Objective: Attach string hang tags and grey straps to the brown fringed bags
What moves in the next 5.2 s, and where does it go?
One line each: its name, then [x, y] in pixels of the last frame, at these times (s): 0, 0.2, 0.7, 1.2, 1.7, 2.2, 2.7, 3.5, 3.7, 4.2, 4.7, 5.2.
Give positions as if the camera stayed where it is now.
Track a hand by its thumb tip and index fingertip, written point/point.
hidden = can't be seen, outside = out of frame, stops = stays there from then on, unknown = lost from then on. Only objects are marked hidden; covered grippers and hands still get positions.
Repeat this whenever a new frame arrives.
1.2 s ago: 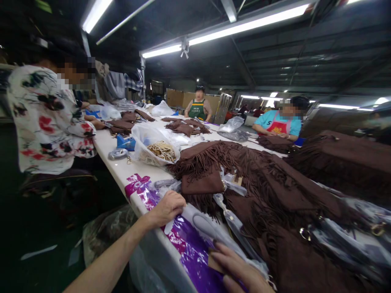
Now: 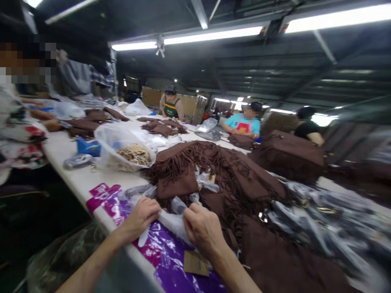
brown fringed bag with gold zipper: [284, 260] [284, 260] [284, 260] [284, 260] [284, 260] [284, 260] outside outside [346, 290] [345, 283] [341, 284] [340, 283]
coiled grey strap with gold clasps: hidden [284, 216] [284, 216] [284, 216] [300, 221] [313, 283] outside stops
bundle of clear plastic tag fasteners: [171, 223] [167, 218] [161, 213] stops
left hand: [158, 214]/[159, 219] [157, 212]/[162, 213] [264, 290]/[263, 272] outside [324, 233]/[325, 236] [330, 283]/[317, 278] outside [261, 230]/[256, 237] [257, 227]/[254, 234] stops
right hand: [188, 217]/[187, 223] [242, 221]/[242, 233] unknown

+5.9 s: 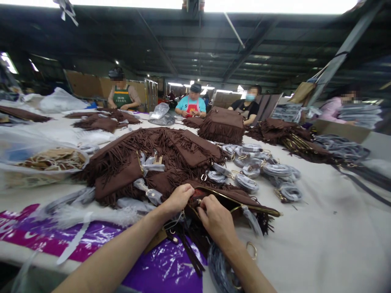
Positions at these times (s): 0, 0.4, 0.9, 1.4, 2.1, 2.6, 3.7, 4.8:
brown fringed bag with gold zipper: [224, 203] [226, 205] [227, 209] [233, 207] [231, 207] [221, 205] [234, 207] [233, 206]
coiled grey strap with gold clasps: [223, 268] [223, 268] [223, 268] [229, 260] [181, 232] [165, 217] [184, 207] [195, 211]
brown card hang tag on string: [155, 240] [155, 240] [160, 241] [166, 243] hidden hidden hidden hidden
left hand: [195, 191]/[193, 196] [196, 191]/[192, 196] [204, 199]/[206, 203] [219, 281]/[223, 273] [190, 229]/[196, 220] [191, 220]/[192, 224] [207, 201]/[215, 178] [204, 185]/[207, 191]
right hand: [202, 207]/[202, 210] [201, 203]/[196, 203] [212, 194]/[212, 196] [212, 201]/[214, 202] [208, 202]/[209, 205] [205, 205]/[206, 208] [213, 199]/[215, 201] [221, 195]/[222, 198]

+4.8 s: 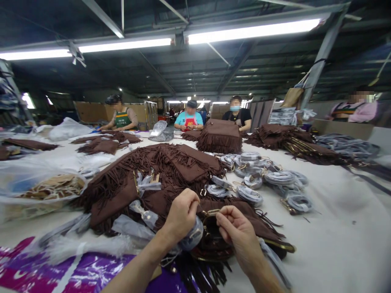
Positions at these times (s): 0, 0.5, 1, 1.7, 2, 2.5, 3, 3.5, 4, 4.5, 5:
brown fringed bag with gold zipper: [229, 224] [230, 223] [231, 226] [228, 224] [228, 226] [229, 222] [229, 224] [228, 227] [224, 229] [229, 233] [229, 234]
coiled grey strap with gold clasps: [191, 233] [190, 239] [189, 240] [190, 244] [192, 243] [192, 243] [191, 243] [192, 257] outside [215, 249] [213, 255]
left hand: [199, 202]/[202, 209] [217, 218]/[216, 226] [221, 226]/[221, 232] [214, 212]/[212, 216] [214, 215]/[212, 215] [212, 218]/[208, 216] [210, 217]/[210, 213] [194, 222]/[199, 228] [207, 239]/[210, 239] [203, 229]/[206, 235] [200, 227]/[202, 232]
right hand: [216, 213]/[219, 216] [230, 210]/[231, 217] [236, 210]/[230, 209] [220, 212]/[217, 214] [217, 215]/[216, 213] [212, 217]/[212, 223] [217, 222]/[209, 222] [210, 286]/[195, 267] outside [241, 262]/[221, 252] [243, 278]/[222, 267]

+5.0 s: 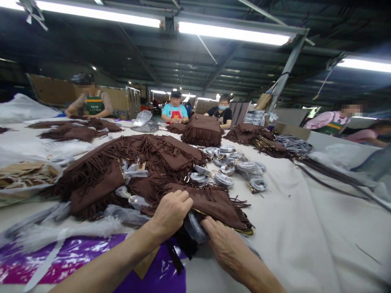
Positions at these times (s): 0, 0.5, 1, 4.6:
brown fringed bag with gold zipper: [208, 208] [210, 210] [206, 208] [185, 205]
coiled grey strap with gold clasps: [195, 226] [191, 224] [194, 218] hidden
left hand: [185, 205]/[186, 209] [184, 197]/[186, 204] [182, 206]/[183, 213] [191, 190]/[193, 190]
right hand: [217, 238]/[201, 233] [211, 237]/[200, 223] [209, 230]/[203, 233] unknown

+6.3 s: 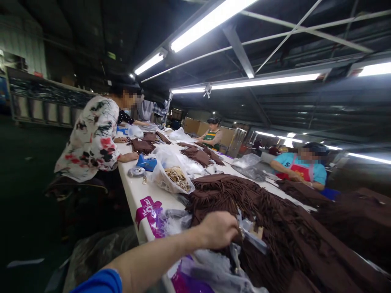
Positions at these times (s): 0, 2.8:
left hand: [233, 231]/[234, 230] [283, 232]/[277, 223]

